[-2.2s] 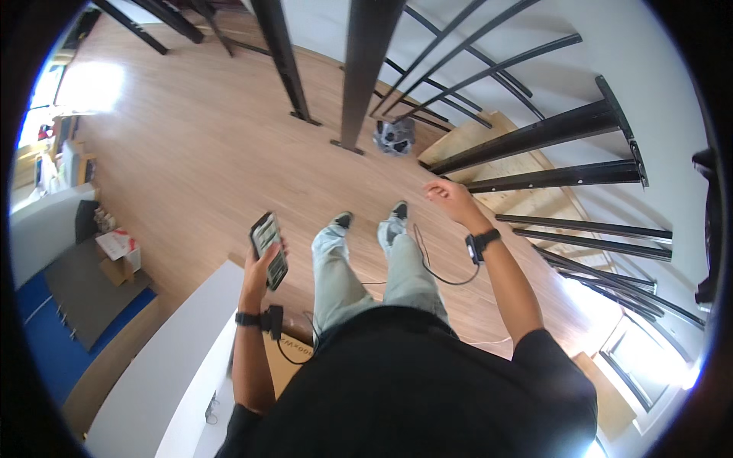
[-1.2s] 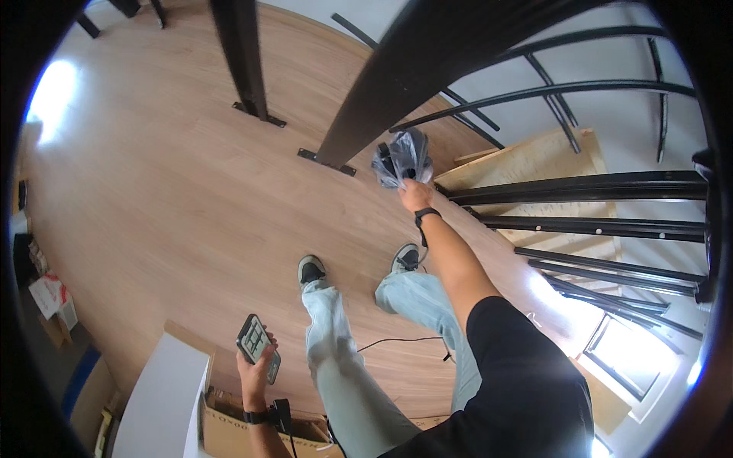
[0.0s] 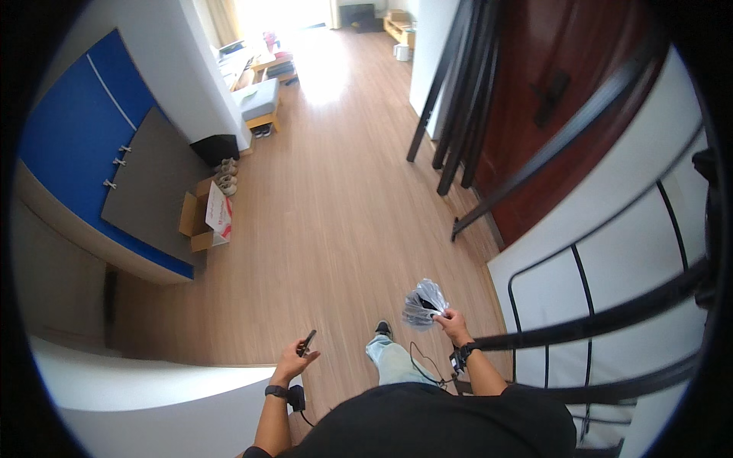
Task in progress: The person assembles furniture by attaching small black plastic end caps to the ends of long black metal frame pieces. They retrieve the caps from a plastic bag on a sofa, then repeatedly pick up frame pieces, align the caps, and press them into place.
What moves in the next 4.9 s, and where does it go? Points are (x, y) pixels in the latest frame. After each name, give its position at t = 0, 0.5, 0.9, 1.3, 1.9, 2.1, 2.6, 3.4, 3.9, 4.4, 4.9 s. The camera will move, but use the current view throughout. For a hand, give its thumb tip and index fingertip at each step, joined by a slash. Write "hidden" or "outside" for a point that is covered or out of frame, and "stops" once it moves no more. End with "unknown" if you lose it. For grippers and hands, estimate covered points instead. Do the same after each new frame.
smartphone: (307, 342) (268, 263) (248, 125) (255, 120) (271, 158) (278, 190) (265, 206) (256, 215) stops
clear plastic bag of black caps: (424, 305) (407, 225) (399, 198) (402, 198) (405, 149) (411, 181) (361, 216) (325, 152) (320, 118) (298, 129) (254, 173)
left hand: (320, 353)/(308, 346) (267, 242)/(271, 248) (224, 108)/(253, 103) (229, 103)/(257, 96) (253, 145)/(267, 145) (260, 174)/(274, 180) (273, 201)/(270, 199) (326, 143)/(330, 142) (290, 124)/(294, 126) (276, 137)/(286, 126) (240, 178)/(236, 179)
right hand: (433, 313)/(437, 315) (423, 211)/(425, 215) (411, 192)/(414, 195) (405, 192)/(407, 197) (423, 172)/(424, 174) (423, 210)/(425, 209) (389, 224)/(385, 231) (339, 130)/(339, 132) (339, 108)/(338, 110) (320, 125)/(320, 128) (276, 169)/(280, 170)

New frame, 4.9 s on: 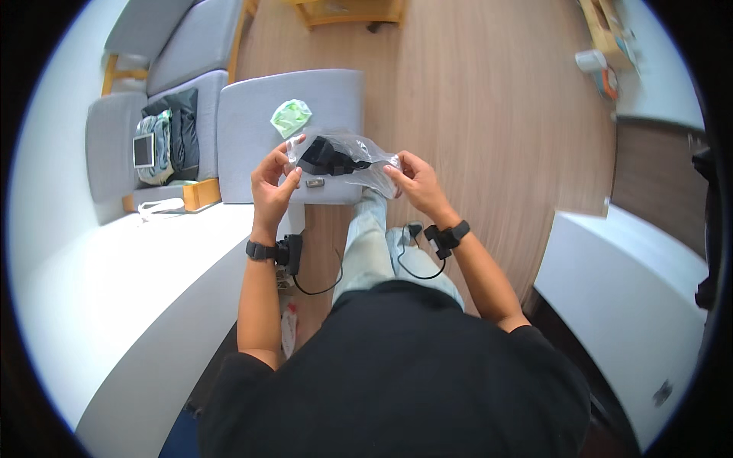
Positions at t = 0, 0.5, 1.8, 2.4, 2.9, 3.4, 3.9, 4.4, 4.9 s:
clear plastic bag of black caps: (338, 158) (319, 134) (299, 138) (289, 142) stops
black plastic end cap: hidden hidden (312, 130) (490, 186) (375, 173) (405, 186) (493, 322) (470, 369) (478, 407)
long black metal frame post: (581, 379) (581, 379) (581, 379) (581, 379) (581, 379) (581, 379) (581, 379) (581, 379) (608, 441)
left hand: (301, 170)/(291, 174) (302, 161)/(299, 163) (287, 157)/(274, 144) (476, 197)/(490, 175) (362, 179)/(357, 169) (320, 173)/(323, 174) (410, 197)/(409, 197) (519, 267)/(520, 269) (608, 397)/(627, 395)
right hand: (385, 168)/(391, 171) (346, 128)/(343, 108) (318, 138)/(311, 129) (482, 208)/(482, 176) (380, 178)/(372, 169) (411, 188)/(409, 177) (495, 321)/(494, 321) (475, 370)/(470, 369) (483, 407)/(480, 406)

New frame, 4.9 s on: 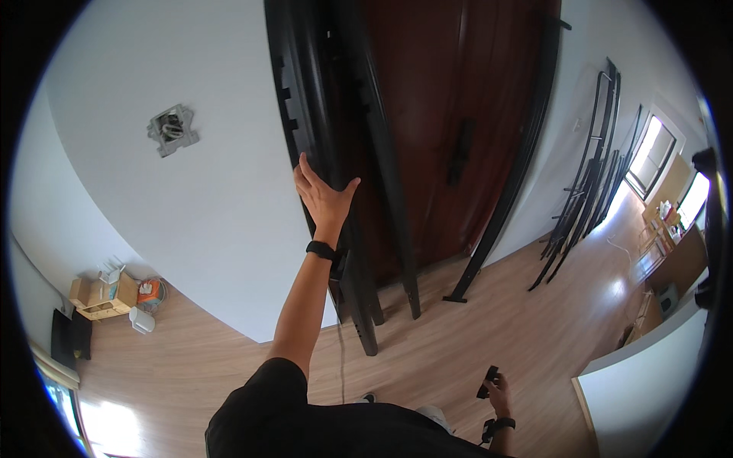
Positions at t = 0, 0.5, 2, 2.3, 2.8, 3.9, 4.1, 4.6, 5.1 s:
black plastic end cap: (488, 382) (505, 286) hidden hidden hidden hidden hidden hidden hidden
long black metal frame post: (322, 177) (286, 171) (304, 200) (307, 190) (296, 196) (280, 192) (279, 192) (279, 191) (266, 186)
left hand: (350, 179)/(302, 154) (338, 194)/(291, 184) (438, 237)/(358, 183) (442, 234)/(375, 191) (438, 215)/(375, 184) (424, 228)/(369, 193) (425, 229)/(367, 192) (428, 219)/(366, 185) (407, 219)/(342, 190)
right hand: (484, 380)/(489, 374) (503, 288)/(505, 277) unknown

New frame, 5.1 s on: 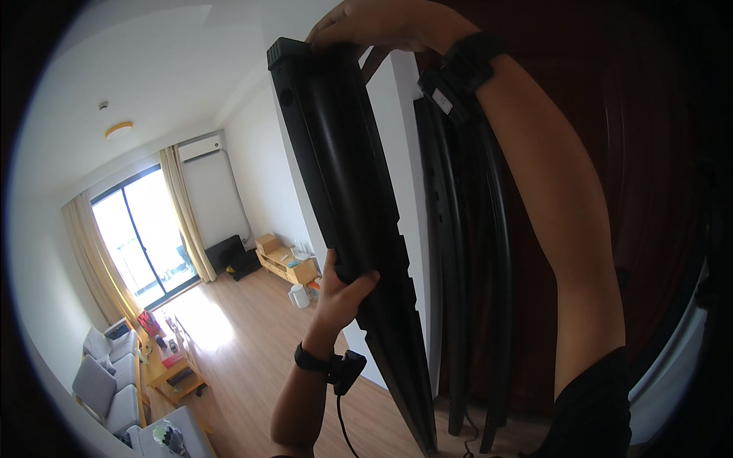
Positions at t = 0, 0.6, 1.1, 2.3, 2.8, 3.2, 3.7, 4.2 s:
black plastic end cap: (302, 53) (314, 41) (301, 55) (293, 47) (309, 52) (322, 24) (352, 62) (374, 71)
long black metal frame post: (365, 243) (362, 245) (364, 244) (368, 246) (367, 245) (361, 245) (351, 240) (344, 243)
left hand: (373, 270)/(360, 247) (364, 278)/(361, 247) (369, 273)/(361, 243) (369, 281)/(364, 248) (369, 279)/(363, 246) (367, 279)/(360, 249) (360, 269)/(349, 243) (367, 260)/(312, 220)
right hand: (311, 45)/(315, 52) (314, 28)/(317, 34) (305, 43)/(305, 49) (301, 31)/(298, 42) (296, 34)/(296, 45) (317, 9)/(312, 26) (357, 43)/(338, 39) (383, 65)/(368, 46)

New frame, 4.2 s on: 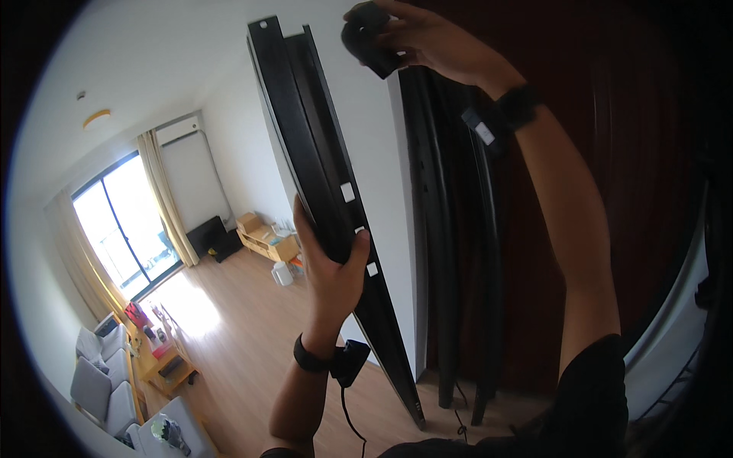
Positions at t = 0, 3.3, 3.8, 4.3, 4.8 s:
black plastic end cap: (369, 39) outside (624, 451) (608, 439) hidden
long black metal frame post: (336, 218) (406, 273) (448, 281) (476, 229) (511, 237)
left hand: (360, 235)/(301, 195) (394, 212)/(380, 187) (458, 212)/(435, 182) (473, 261)/(447, 185) (512, 323)/(496, 210)
right hand: (380, 33)/(363, 14) outside unknown

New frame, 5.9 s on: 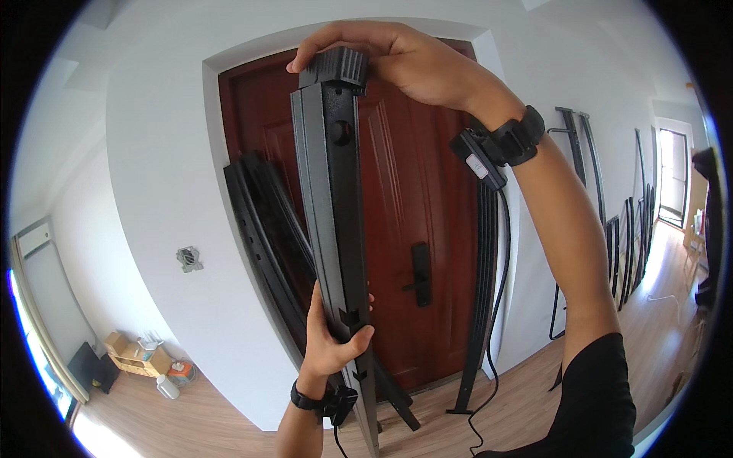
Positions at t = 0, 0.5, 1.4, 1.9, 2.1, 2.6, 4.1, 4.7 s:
black plastic end cap: (334, 68) (318, 64) (307, 64) (301, 64) (301, 63) (297, 62) (177, 109) (202, 100)
long black metal frame post: (340, 269) (335, 266) (334, 269) (335, 269) (336, 270) (330, 275) (244, 296) (255, 287)
left hand: (375, 333)/(349, 272) (368, 334)/(345, 271) (364, 333)/(342, 270) (364, 337)/(343, 272) (364, 339)/(344, 273) (357, 345)/(345, 276) (242, 380)/(298, 333) (255, 340)/(268, 303)
right hand: (345, 64)/(297, 66) (334, 64)/(279, 65) (316, 67)/(268, 72) (312, 65)/(262, 78) (312, 66)/(266, 79) (305, 64)/(260, 74) (207, 78)/(167, 83) (190, 129)/(185, 92)

